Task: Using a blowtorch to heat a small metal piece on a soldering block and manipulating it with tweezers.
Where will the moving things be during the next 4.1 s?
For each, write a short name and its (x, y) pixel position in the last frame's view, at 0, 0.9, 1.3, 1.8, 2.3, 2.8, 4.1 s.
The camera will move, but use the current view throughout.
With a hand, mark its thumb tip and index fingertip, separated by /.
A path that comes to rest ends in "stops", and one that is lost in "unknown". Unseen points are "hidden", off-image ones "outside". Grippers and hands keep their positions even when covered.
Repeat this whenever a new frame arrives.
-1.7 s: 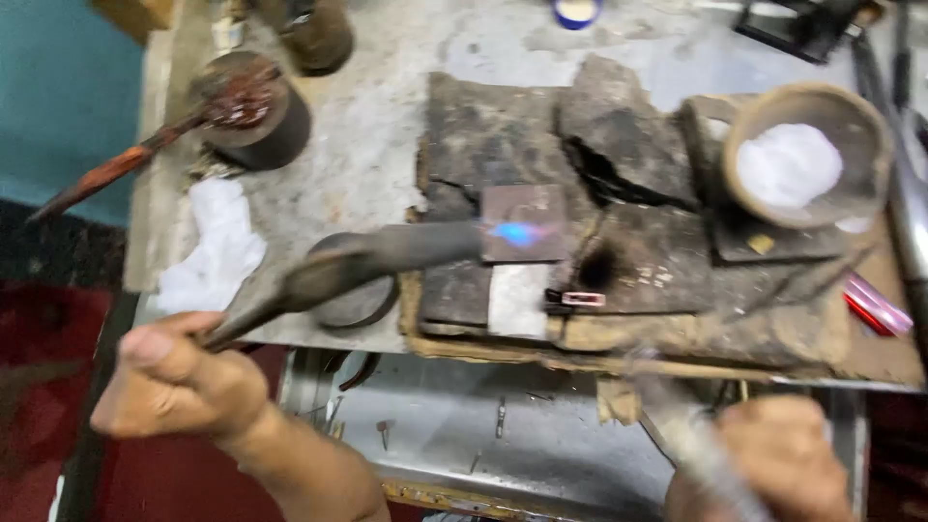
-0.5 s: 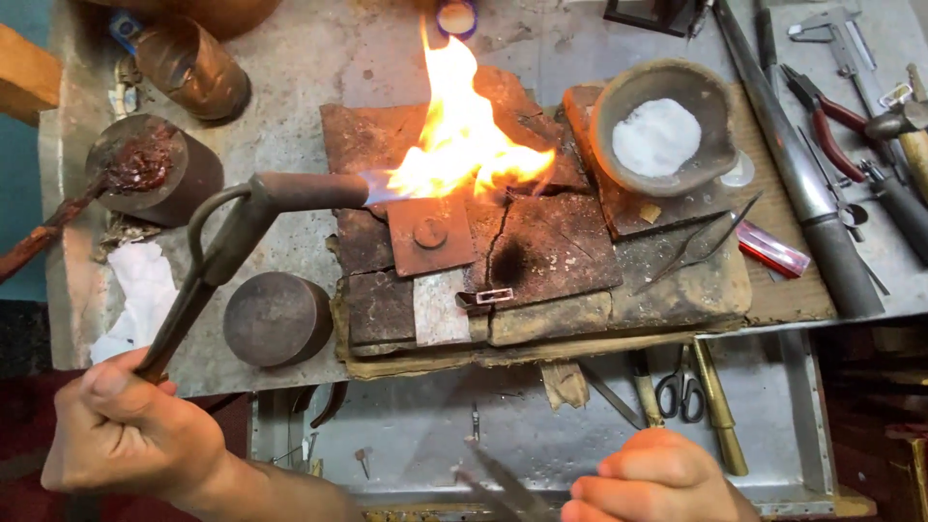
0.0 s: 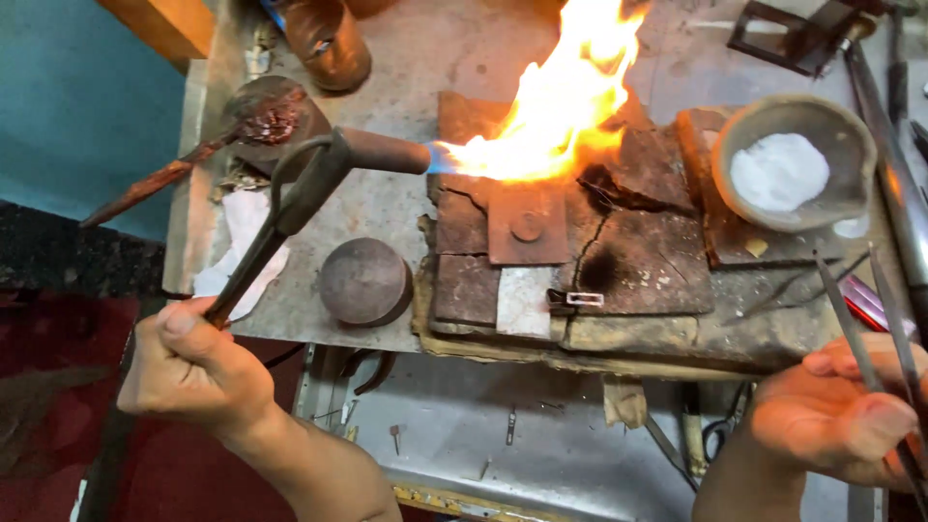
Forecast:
gas blowtorch: (315, 183) (363, 199) (359, 203) (379, 199) (370, 200) (371, 198) (415, 261)
long steel tweezers: (882, 362) (873, 360) (869, 353) (856, 346) (858, 351) (859, 352) (781, 367)
left hand: (161, 316)/(211, 304) (198, 321)/(234, 304) (194, 321)/(233, 304) (183, 314)/(244, 300) (183, 315)/(243, 303) (196, 320)/(245, 297) (201, 325)/(263, 306)
right hand: (905, 405)/(866, 396) (886, 402)/(888, 361) (888, 391)/(850, 381) (884, 395)/(844, 394) (881, 402)/(834, 384) (878, 394)/(834, 396) (781, 392)/(824, 374)

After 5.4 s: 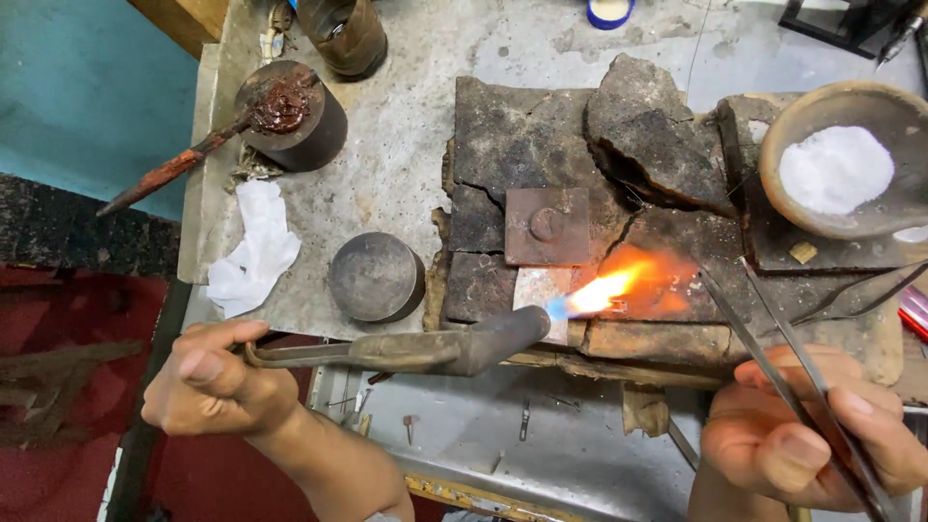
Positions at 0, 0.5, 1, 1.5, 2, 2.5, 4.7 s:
gas blowtorch: (410, 352) (417, 401) (420, 397) (429, 398) (441, 395) (436, 398) (227, 283)
long steel tweezers: (798, 391) (797, 393) (797, 395) (799, 398) (794, 391) (798, 406) (902, 496)
left hand: (178, 356)/(255, 323) (168, 382)/(246, 336) (174, 377)/(250, 334) (181, 380)/(255, 333) (183, 373)/(258, 332) (179, 384)/(253, 335) (138, 394)/(234, 346)
right hand: (823, 449)/(852, 402) (827, 450)/(864, 426) (826, 444)/(854, 434) (823, 445)/(851, 438) (824, 443)/(842, 432) (821, 445)/(847, 438) (814, 144)/(813, 151)

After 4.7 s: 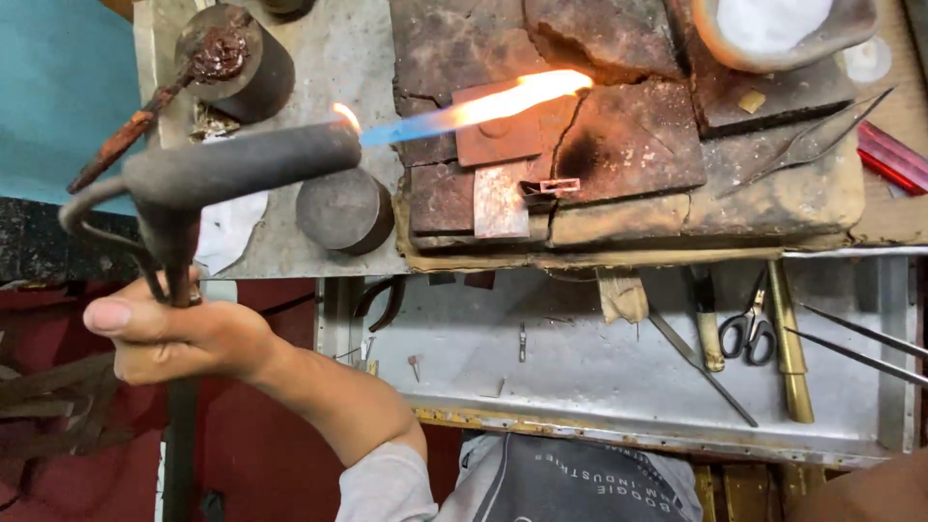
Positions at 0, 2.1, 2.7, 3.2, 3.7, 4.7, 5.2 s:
gas blowtorch: (167, 218) hidden hidden (182, 36) (185, 62) (46, 146) (112, 180)
long steel tweezers: (867, 345) outside (664, 410) (776, 377) (778, 369) (820, 306) (874, 226)
black-handled scissors: (751, 325) (751, 325) (751, 325) (753, 340) (756, 355) (758, 385) (758, 385)
right hand: (761, 6)/(762, 17) outside (644, 435)/(661, 432) (759, 374)/(762, 366) (754, 375)/(759, 378) (739, 292)/(779, 322) (810, 289)/(831, 193)

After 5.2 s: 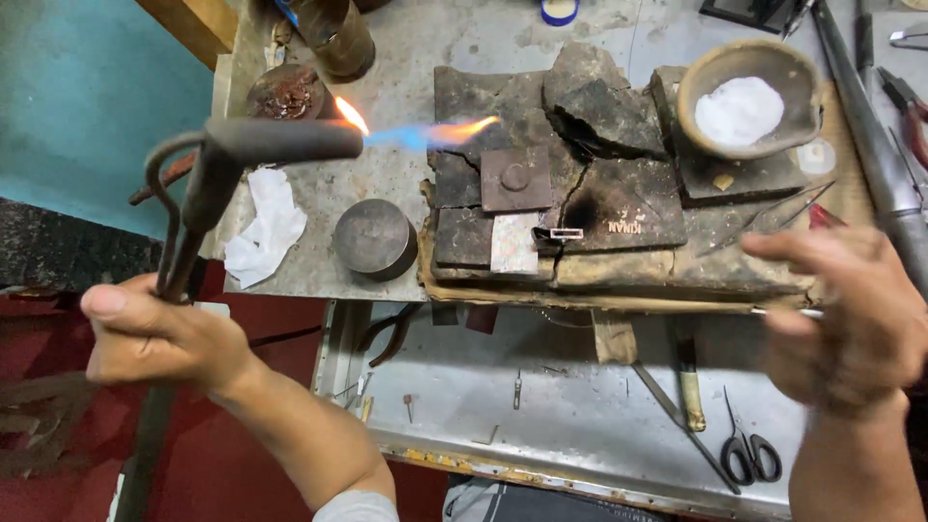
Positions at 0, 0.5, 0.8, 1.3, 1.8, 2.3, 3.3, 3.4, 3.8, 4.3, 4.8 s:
gas blowtorch: (207, 188) (415, 300) (386, 311) (431, 317) (399, 300) (389, 302) (301, 291) (307, 292) (387, 307) (403, 310) (391, 308)
long steel tweezers: (819, 276) (811, 320) (777, 247) (762, 224) (774, 213) (775, 246) (758, 216) (757, 213) (765, 244) (785, 246) (737, 227)
small metal KINAN lettering piece: (625, 228) (625, 228) (625, 228) (628, 226) (624, 222) (624, 222) (603, 235) stops
left hand: (91, 302)/(165, 286) (188, 318)/(255, 300) (170, 320)/(242, 301) (202, 309)/(263, 294) (181, 314)/(257, 297) (176, 313)/(249, 296) (127, 333)/(209, 306) (132, 329)/(212, 303) (176, 318)/(242, 304) (193, 311)/(258, 294) (178, 310)/(252, 294)
right hand: (773, 323)/(787, 250) (766, 315)/(777, 265) (756, 258)/(783, 237) (738, 234)/(779, 206) (714, 224)/(725, 208) (717, 245)/(744, 230) (699, 238)/(724, 206) (699, 235)/(726, 201) (737, 259)/(770, 231) (753, 266)/(783, 235) (719, 238)/(743, 215)

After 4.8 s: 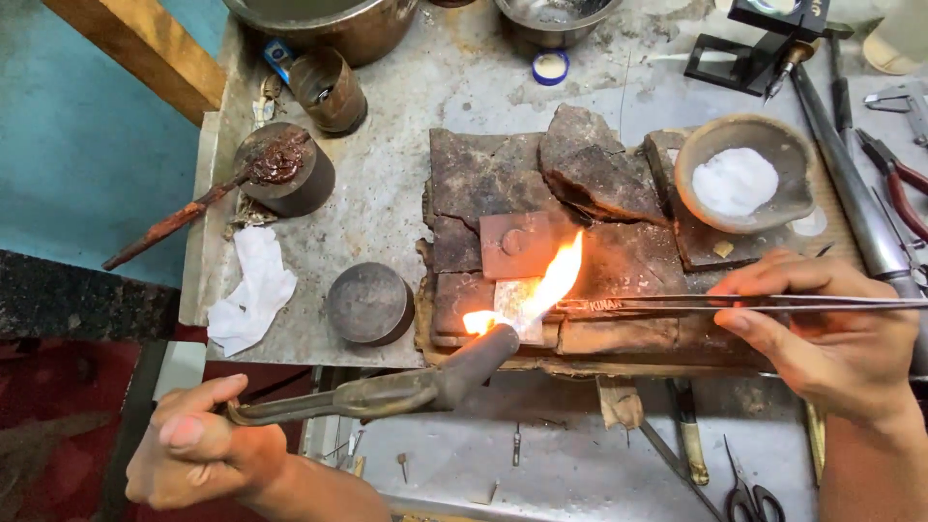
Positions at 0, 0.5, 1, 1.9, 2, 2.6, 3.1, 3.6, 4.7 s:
gas blowtorch: (389, 393) (401, 397) (412, 405) (423, 390) (423, 392) (432, 394) (422, 409) (439, 440) (414, 448)
long steel tweezers: (740, 303) (743, 306) (734, 306) (733, 346) (733, 346) (733, 346) (803, 355) (741, 313) (745, 313)
left hand: (156, 423)/(238, 383) (169, 417)/(246, 383) (172, 419)/(250, 378) (184, 413)/(257, 376) (186, 413)/(258, 376) (190, 410)/(260, 371) (184, 419)/(256, 376) (191, 424)/(256, 378) (177, 430)/(249, 380)
right hand: (722, 313)/(745, 292) (721, 321)/(751, 294) (728, 317)/(757, 297) (708, 343)/(719, 347) (703, 341)/(717, 345) (697, 337)/(714, 343) (735, 343)/(762, 308) (752, 325)/(775, 303) (751, 322)/(772, 307)

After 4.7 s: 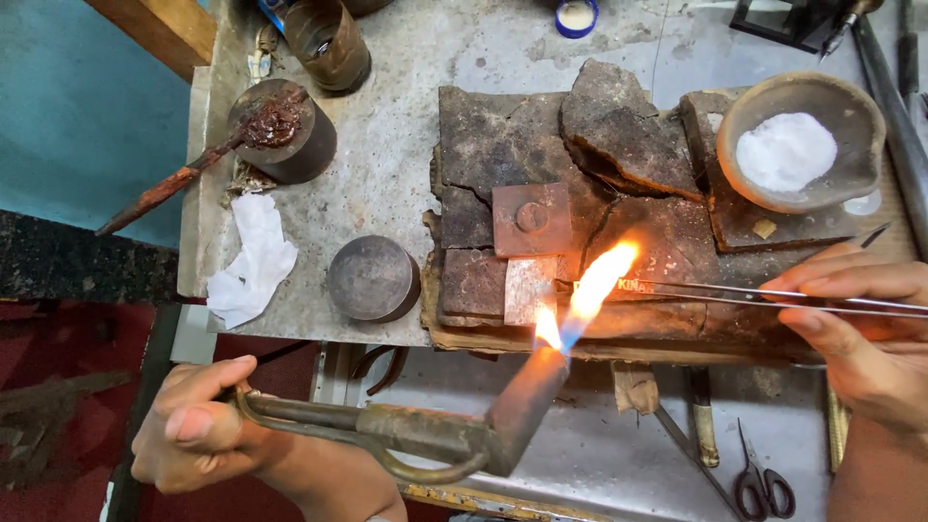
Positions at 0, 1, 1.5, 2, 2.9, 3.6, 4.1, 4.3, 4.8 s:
gas blowtorch: (418, 432) (413, 428) (406, 430) (388, 445) (414, 451) (422, 449) (392, 449) (389, 449) (374, 450)
long steel tweezers: (783, 299) (767, 292) (761, 289) (764, 288) (758, 294) (750, 297) (743, 292) stops
small metal KINAN lettering piece: (635, 286) (618, 283) (620, 282) (622, 280) (622, 283) (618, 285) (594, 289) (592, 289) (585, 289)
left hand: (163, 416)/(244, 358) (162, 412)/(236, 357) (160, 416)/(233, 359) (141, 427)/(218, 367) (157, 420)/(238, 363) (172, 411)/(245, 361) (148, 411)/(229, 364) (147, 420)/(222, 364) (136, 425)/(223, 370)
right hand: (789, 308)/(815, 293) (779, 306)/(807, 282) (753, 302)/(786, 280) (782, 299)/(823, 282) (788, 308)/(821, 288) (789, 313)/(817, 290) (747, 300)/(779, 283) (749, 300)/(778, 283) (745, 296)/(775, 277)

